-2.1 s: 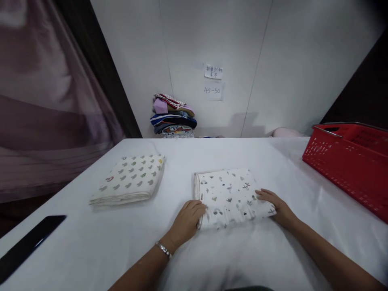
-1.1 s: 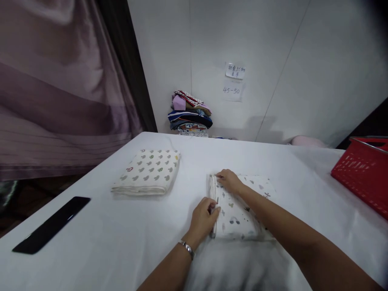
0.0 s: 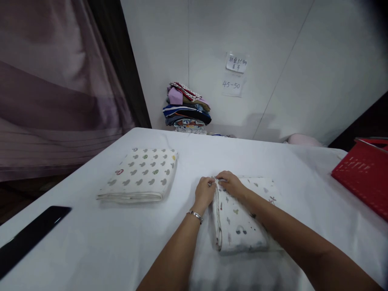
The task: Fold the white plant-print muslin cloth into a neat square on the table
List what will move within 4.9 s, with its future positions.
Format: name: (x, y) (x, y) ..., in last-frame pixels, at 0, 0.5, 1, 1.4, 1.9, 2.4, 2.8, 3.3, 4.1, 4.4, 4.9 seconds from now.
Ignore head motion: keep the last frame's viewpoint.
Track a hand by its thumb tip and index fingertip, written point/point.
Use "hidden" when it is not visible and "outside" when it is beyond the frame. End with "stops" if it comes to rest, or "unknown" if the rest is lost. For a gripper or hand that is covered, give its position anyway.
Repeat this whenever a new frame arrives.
left hand: (214, 184)/(215, 182) (214, 181)/(214, 179) (212, 181)/(213, 181) (213, 182)/(214, 183) (223, 214)/(219, 227) (224, 242)/(218, 252) (223, 236)/(218, 245) (230, 205)/(226, 190) (230, 189)/(226, 179) (229, 189)/(224, 178) (238, 189)/(229, 176)
right hand: (221, 183)/(215, 180) (222, 181)/(218, 180) (216, 177)/(212, 174) (216, 178)/(212, 174) (219, 176)/(217, 172) (216, 176)/(214, 174) (215, 177)/(212, 175) (219, 177)/(217, 171) (247, 179)/(246, 178) (247, 175)/(246, 176) (248, 176)/(247, 172)

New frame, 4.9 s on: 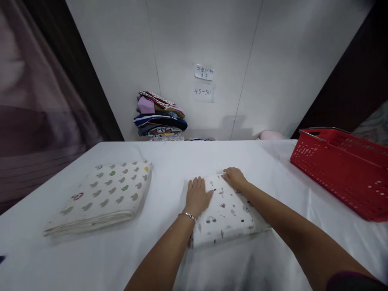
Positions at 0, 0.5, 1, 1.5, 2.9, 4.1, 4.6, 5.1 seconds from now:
left hand: (212, 190)/(204, 179) (212, 190)/(204, 179) (212, 190)/(204, 179) (208, 189)/(201, 178) (190, 214)/(192, 212) (193, 215)/(191, 216) stops
right hand: (222, 176)/(221, 172) (224, 183)/(222, 175) (228, 180)/(229, 173) (231, 193)/(231, 182) (194, 202)/(197, 206) (191, 190)/(194, 195) (191, 190)/(191, 194) (189, 188)/(187, 186)

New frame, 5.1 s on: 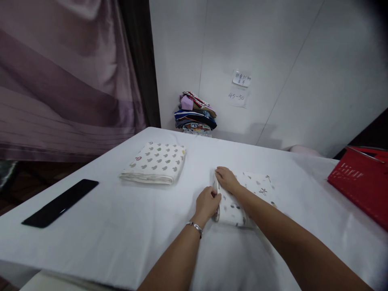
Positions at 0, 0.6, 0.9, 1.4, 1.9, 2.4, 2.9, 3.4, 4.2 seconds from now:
white plant-print muslin cloth: (243, 199) (245, 198) (247, 199) (245, 199) (246, 197) (248, 197) (259, 202) (266, 203) (270, 201)
left hand: (218, 195)/(217, 196) (218, 195)/(216, 197) (219, 194)/(217, 197) (219, 193)/(216, 197) (220, 193)/(216, 198) (220, 193)/(216, 198) (234, 210)/(231, 214) (224, 195)/(224, 197) (233, 183)/(235, 181)
right hand: (217, 173)/(215, 171) (217, 176)/(215, 170) (218, 183)/(216, 175) (247, 186)/(247, 177) (262, 192)/(261, 183) (278, 205)/(283, 196) (289, 199)/(293, 190) (239, 234)/(236, 210) (245, 238)/(241, 213)

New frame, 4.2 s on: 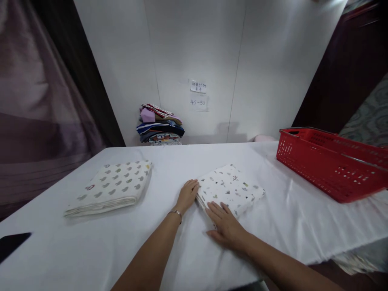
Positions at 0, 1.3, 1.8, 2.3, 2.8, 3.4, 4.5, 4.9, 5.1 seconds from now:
left hand: (198, 185)/(201, 183) (195, 194)/(196, 190) (203, 204)/(208, 202) (205, 204)/(209, 204) (204, 202)/(208, 205) (204, 204)/(208, 203) (198, 193)/(199, 193) (205, 201)/(203, 197) (215, 211)/(211, 207)
right hand: (211, 232)/(206, 210) (233, 219)/(227, 212) (227, 215)/(226, 216) (228, 214)/(226, 216) (229, 215)/(226, 218) (228, 222)/(221, 210) (245, 209)/(245, 197) (248, 199)/(250, 184) (254, 194)/(252, 183)

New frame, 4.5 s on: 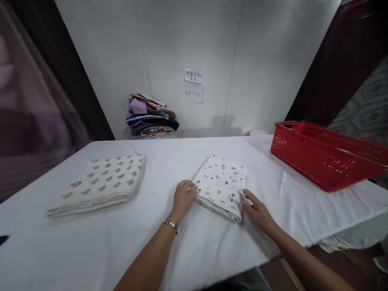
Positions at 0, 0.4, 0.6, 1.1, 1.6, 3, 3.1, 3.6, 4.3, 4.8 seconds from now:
white plant-print muslin cloth: (221, 186) (225, 185) (229, 187) (226, 187) (224, 187) (230, 188) stops
left hand: (195, 187)/(196, 187) (202, 195)/(199, 190) (212, 205)/(208, 200) (212, 206)/(206, 201) (211, 207)/(207, 202) (211, 186)/(204, 188) (211, 185)/(207, 191) (210, 189)/(208, 192) (209, 191)/(200, 183) (243, 219)/(243, 197)
right hand: (242, 201)/(242, 190) (244, 192)/(246, 177) (250, 186)/(248, 176) (207, 177)/(206, 168) (202, 171)/(203, 164) (242, 179)/(247, 176) (243, 180)/(246, 177) (242, 182)/(245, 177) (242, 179)/(241, 175) (244, 178)/(241, 175)

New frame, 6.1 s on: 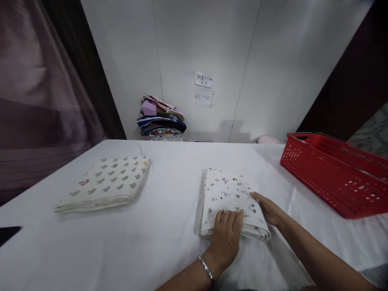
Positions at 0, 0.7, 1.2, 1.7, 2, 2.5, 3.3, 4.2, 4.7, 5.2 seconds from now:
white plant-print muslin cloth: (230, 203) (250, 194) (204, 201) (202, 200) (192, 195) stops
left hand: (237, 228)/(243, 212) (245, 223)/(252, 199) (187, 200)/(184, 195) (182, 197)/(181, 190) (168, 189)/(161, 184) (191, 211)/(192, 211) (192, 211)/(193, 213) (193, 211)/(193, 212) (194, 213)/(195, 210) (194, 215)/(195, 212)
right hand: (249, 194)/(242, 196) (254, 168)/(260, 161) (212, 155)/(213, 151) (224, 185)/(227, 180) (224, 190)/(224, 185) (223, 204)/(219, 203) (222, 204)/(218, 205) stops

